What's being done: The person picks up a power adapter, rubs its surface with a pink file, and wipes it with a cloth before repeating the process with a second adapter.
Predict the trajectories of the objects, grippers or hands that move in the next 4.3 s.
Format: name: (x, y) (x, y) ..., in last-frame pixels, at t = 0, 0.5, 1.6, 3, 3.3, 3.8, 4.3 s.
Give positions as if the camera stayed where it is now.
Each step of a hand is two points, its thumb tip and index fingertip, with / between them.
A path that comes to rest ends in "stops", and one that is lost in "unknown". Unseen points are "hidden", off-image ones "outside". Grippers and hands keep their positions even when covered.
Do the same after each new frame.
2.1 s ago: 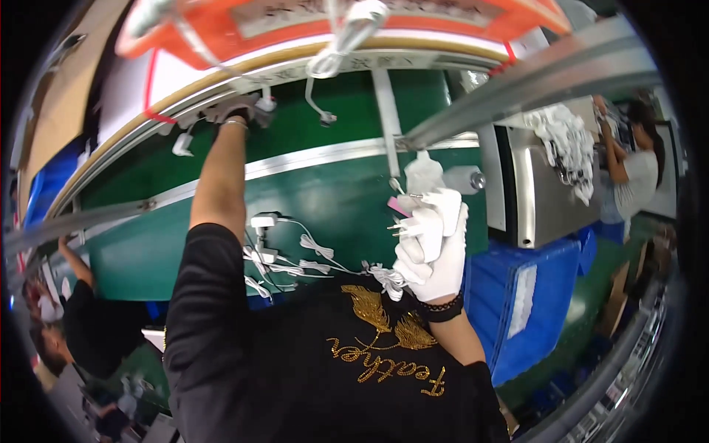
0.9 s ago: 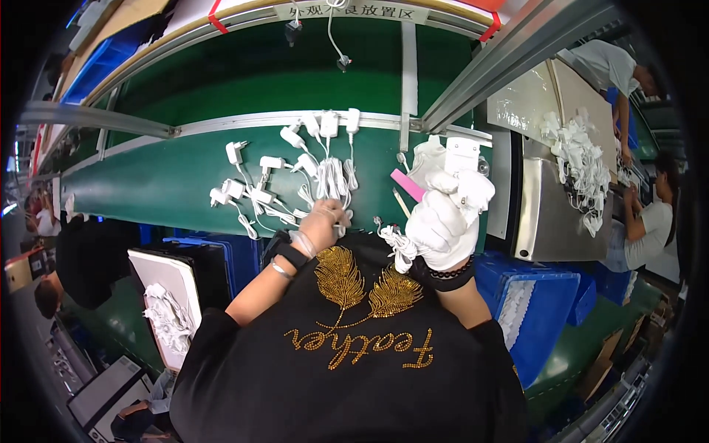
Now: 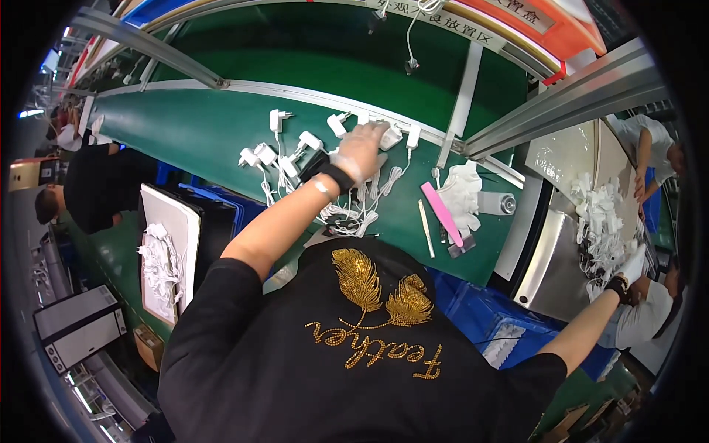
white power adapter with cord: (388, 136) (359, 124) (362, 171) (373, 198) (375, 199) (361, 191) (443, 196)
white power adapter with cord: (413, 135) (405, 132) (414, 183) (404, 215) (404, 213) (380, 196) (465, 180)
left hand: (378, 151)/(381, 124) (358, 123)/(360, 108) (378, 193)/(365, 144) (361, 172)/(384, 178) (353, 168)/(386, 181) (345, 163)/(373, 164) (362, 149)/(347, 127)
right hand: (639, 237)/(639, 231) (408, 147)/(424, 128) (403, 207)/(419, 166) (390, 210)/(394, 191) (429, 195)/(403, 189) (374, 211)/(406, 167) (482, 196)/(447, 169)

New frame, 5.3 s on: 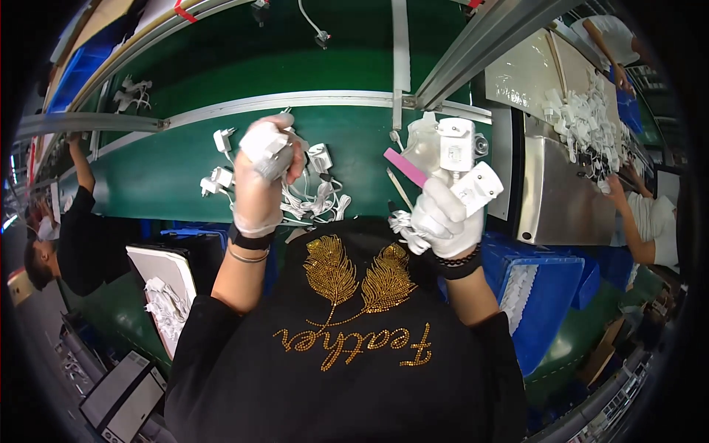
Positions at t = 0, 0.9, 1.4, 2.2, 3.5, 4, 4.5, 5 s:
white power adapter with cord: (264, 144) (274, 182) (278, 173) (321, 174) (334, 168) (335, 170) (352, 172) (459, 186)
white power adapter with cord: (265, 129) (265, 129) (285, 114) (357, 171) (359, 170) (360, 173) (351, 175) (429, 145)
left hand: (283, 149)/(285, 116) (295, 195)/(273, 160) (296, 197)/(262, 148) (340, 195)/(320, 142) (355, 196)/(334, 136) (352, 193)/(334, 141) (347, 168)/(346, 136) (381, 237)/(387, 187)
right hand: (468, 162)/(438, 161) (399, 124)/(395, 97) (293, 126)/(290, 107) (353, 198)/(367, 147) (362, 199)/(377, 133) (361, 190)/(373, 140) (340, 185)/(367, 128) (445, 154)/(403, 156)

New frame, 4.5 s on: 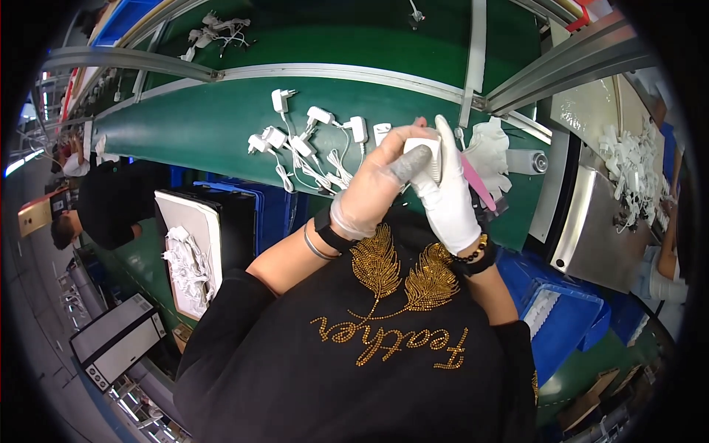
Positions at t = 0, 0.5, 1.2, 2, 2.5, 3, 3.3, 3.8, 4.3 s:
white power adapter with cord: (421, 158) (523, 198) (579, 239) hidden hidden hidden hidden hidden hidden
white power adapter with cord: (439, 161) (521, 150) (589, 200) hidden hidden hidden hidden hidden hidden
white power adapter with cord: (358, 130) (358, 130) (358, 130) (358, 130) (362, 122) (366, 143) (375, 154) (402, 166) (415, 166)
white power adapter with cord: (382, 133) (382, 133) (382, 133) (382, 133) (390, 130) (415, 145) (421, 155) (439, 174) (449, 169)
left hand: (423, 152)/(423, 121) (432, 230)/(446, 182) (420, 206)/(431, 193) (363, 165)/(352, 144) (366, 137)/(351, 105) (382, 173)/(362, 111) (388, 181)/(374, 122) (412, 193)/(403, 131) (428, 192)/(418, 137)
right hand: (409, 168)/(445, 118) (518, 163)/(478, 154) (585, 208)/(562, 180) (647, 184)/(651, 168) (383, 149)/(394, 116) (431, 158)/(415, 134) (447, 160)/(430, 128) (414, 201)/(438, 134) (435, 173)/(444, 139)

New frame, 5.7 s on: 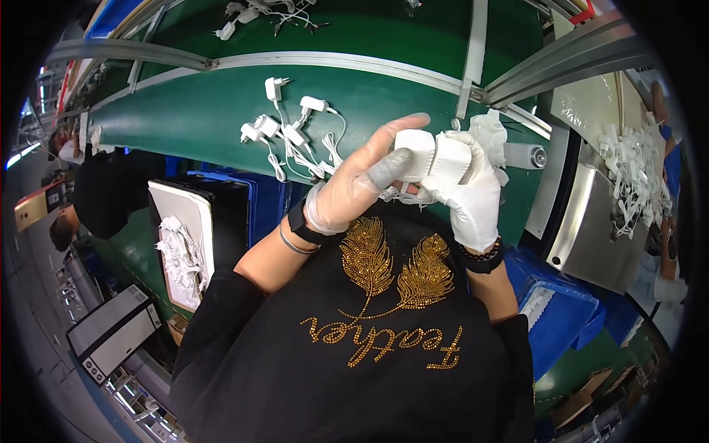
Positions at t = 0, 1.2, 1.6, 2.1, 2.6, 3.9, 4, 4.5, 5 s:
white power adapter with cord: (413, 155) (404, 164) (402, 158) (401, 160) (397, 151) (513, 184) (517, 189) (545, 188) (534, 206)
white power adapter with cord: (450, 161) (445, 168) (443, 166) (443, 171) (441, 154) (522, 145) (521, 141) (536, 126) (526, 147)
bunch of white power adapters: (264, 16) (264, 16) (264, 16) (264, 16) (264, 16) (322, 14) (317, 19) (361, 92) (367, 93)
left hand: (406, 152)/(421, 124) (386, 140)/(416, 132) (385, 137)/(415, 130) (388, 142)/(412, 127) (414, 162)/(410, 125) (352, 34)/(348, 30) (349, 42)/(347, 40) (369, 162)/(371, 152) (425, 167)/(432, 109)
right hand: (424, 179)/(447, 131) (417, 187)/(437, 144) (452, 171)/(442, 132) (432, 186)/(439, 137) (422, 174)/(451, 126) (533, 164)/(495, 150) (521, 163)/(493, 159) (536, 164)/(519, 166) (530, 180)/(509, 194)

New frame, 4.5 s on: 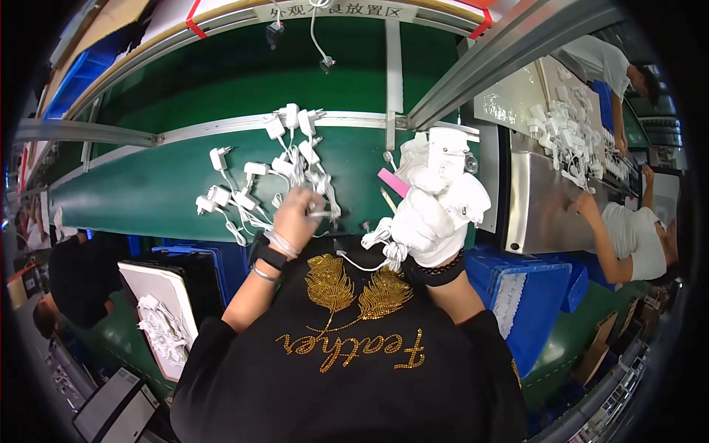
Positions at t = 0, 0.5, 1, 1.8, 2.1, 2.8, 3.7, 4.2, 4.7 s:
white power adapter with cord: (468, 199) (462, 217) (428, 191) (354, 176) (362, 194) (354, 197) (353, 205) stops
white power adapter with cord: (448, 152) (442, 171) (411, 165) (437, 171) (395, 186) (387, 182) (384, 195) (381, 199) (381, 202)
left hand: (317, 212)/(317, 202) (365, 208)/(360, 155) (412, 228)/(398, 135) (372, 183)/(373, 151) (386, 187)/(390, 146) (387, 201)/(390, 163) (381, 212)/(388, 177) stops
right hand: (457, 181)/(441, 188) (455, 195)/(439, 214) (424, 177)/(398, 179) (453, 175)/(424, 174) (409, 182)/(402, 214) (406, 195)/(395, 177) (396, 200)/(389, 185) (399, 208)/(389, 186) (403, 205)/(393, 184)

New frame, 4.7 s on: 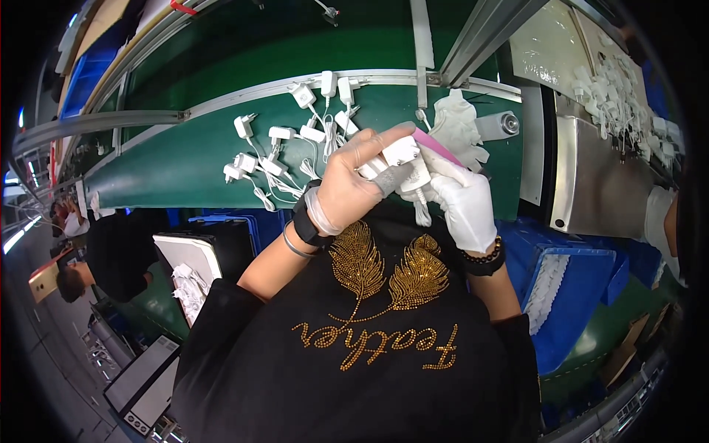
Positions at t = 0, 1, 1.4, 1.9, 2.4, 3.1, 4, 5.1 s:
white power adapter with cord: (373, 168) (375, 177) (365, 173) (365, 166) (368, 172) (371, 176) (373, 183) hidden
white power adapter with cord: (405, 161) (407, 173) (395, 166) (400, 158) (402, 166) (405, 171) (407, 179) (645, 131)
small clear bottle: (498, 126) (497, 126) (549, 137) (494, 126) stops
left hand: (404, 175)/(410, 134) (409, 184)/(411, 146) (397, 175)/(396, 141) (401, 169)/(403, 128) (401, 180)/(407, 136) (402, 186)/(409, 142) (406, 193)/(413, 147) (334, 92)/(320, 78)
right hand: (430, 165)/(419, 141) (495, 131)/(519, 121) (550, 134)/(543, 128) (496, 135)/(512, 120) (417, 215)/(418, 186) (423, 210)/(422, 189) (436, 221)/(435, 191) (640, 149)/(640, 144)

